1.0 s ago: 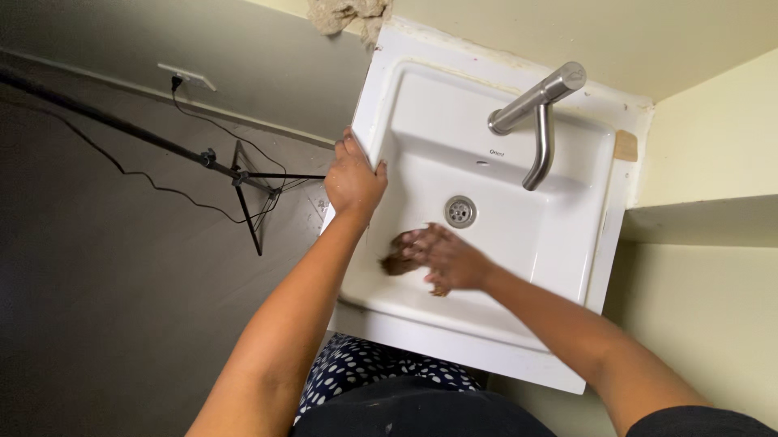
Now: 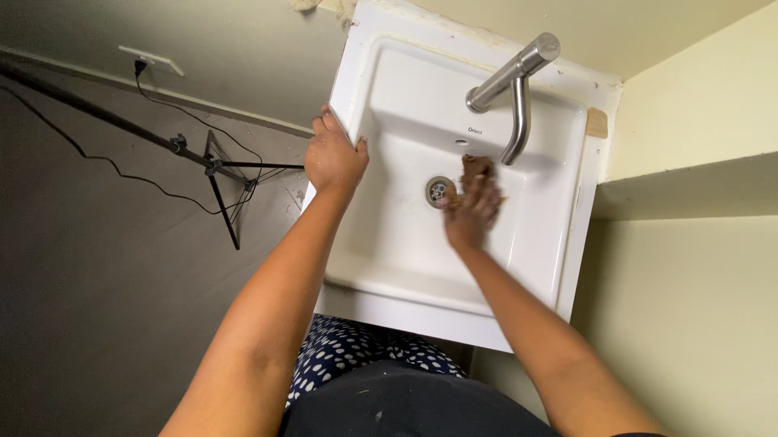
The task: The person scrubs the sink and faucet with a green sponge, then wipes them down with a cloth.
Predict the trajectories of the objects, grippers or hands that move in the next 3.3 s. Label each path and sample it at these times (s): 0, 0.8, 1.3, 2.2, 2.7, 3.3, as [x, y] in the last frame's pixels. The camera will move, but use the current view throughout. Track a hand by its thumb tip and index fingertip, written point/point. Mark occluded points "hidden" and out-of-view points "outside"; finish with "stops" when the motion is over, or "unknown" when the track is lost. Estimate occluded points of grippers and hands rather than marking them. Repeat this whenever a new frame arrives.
brown cloth: [475, 182] [484, 255] [429, 214] [404, 226] [399, 228] [419, 222]
right hand: [442, 198]/[481, 177] [472, 281]/[486, 262] [472, 204]/[470, 182] [411, 247]/[394, 230] [404, 262]/[387, 244] [428, 239]/[408, 217]

